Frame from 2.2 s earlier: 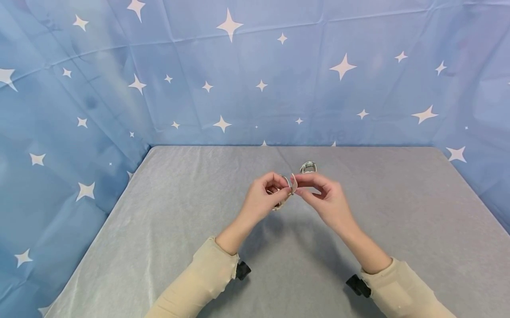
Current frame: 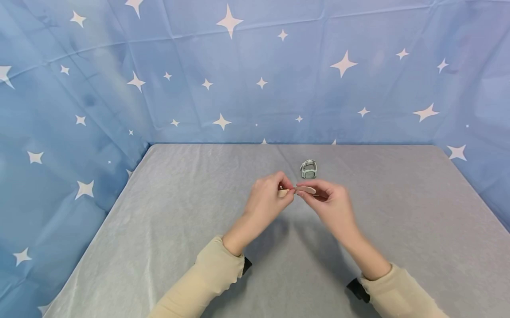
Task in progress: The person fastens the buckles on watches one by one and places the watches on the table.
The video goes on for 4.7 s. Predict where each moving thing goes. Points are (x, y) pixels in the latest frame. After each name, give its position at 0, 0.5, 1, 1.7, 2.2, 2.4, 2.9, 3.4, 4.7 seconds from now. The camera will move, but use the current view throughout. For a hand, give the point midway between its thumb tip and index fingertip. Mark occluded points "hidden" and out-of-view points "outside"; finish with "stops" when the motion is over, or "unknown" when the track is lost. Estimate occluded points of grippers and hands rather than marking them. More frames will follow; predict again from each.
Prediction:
beige wristwatch: (290, 193) (288, 192) (286, 195) (293, 191) (295, 197) (295, 200) (295, 205) (289, 197) (287, 190)
right hand: (304, 189) (303, 187) (302, 193) (303, 185) (304, 190) (305, 197) (307, 204) (307, 187) (306, 184)

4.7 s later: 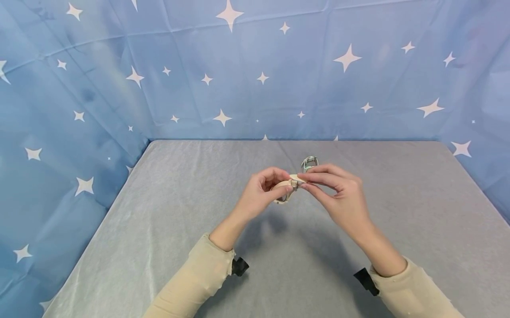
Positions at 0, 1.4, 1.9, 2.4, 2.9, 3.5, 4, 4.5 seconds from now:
left hand: (297, 185) (302, 187) (305, 188) (300, 185) (302, 189) (299, 192) (293, 193) (286, 193)
right hand: (308, 182) (307, 188) (307, 189) (308, 185) (306, 188) (299, 192) stops

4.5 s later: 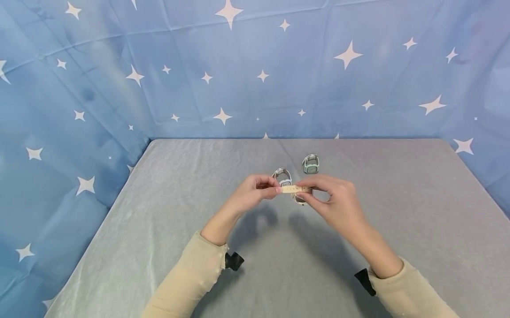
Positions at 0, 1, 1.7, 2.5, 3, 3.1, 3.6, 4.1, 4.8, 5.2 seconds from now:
left hand: (286, 191) (297, 193) (299, 190) (297, 188) (298, 191) (298, 191) (295, 190) (298, 190) stops

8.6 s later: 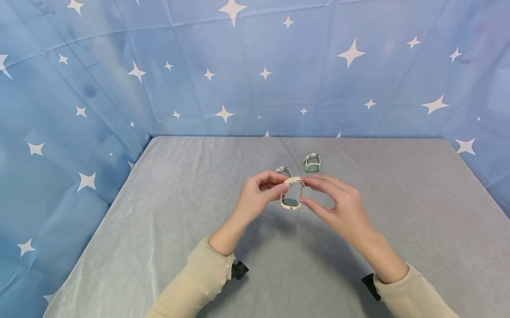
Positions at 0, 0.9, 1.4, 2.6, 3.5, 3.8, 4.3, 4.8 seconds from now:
beige wristwatch: (292, 194) (294, 189) (300, 181) (297, 180) (286, 173) (276, 165) (262, 162) (261, 178)
left hand: (295, 185) (293, 179) (298, 179) (295, 179) (285, 171) (276, 164) (264, 161) (262, 176)
right hand: (308, 192) (306, 192) (313, 183) (312, 181) (298, 171) (289, 167) (275, 162) (268, 171)

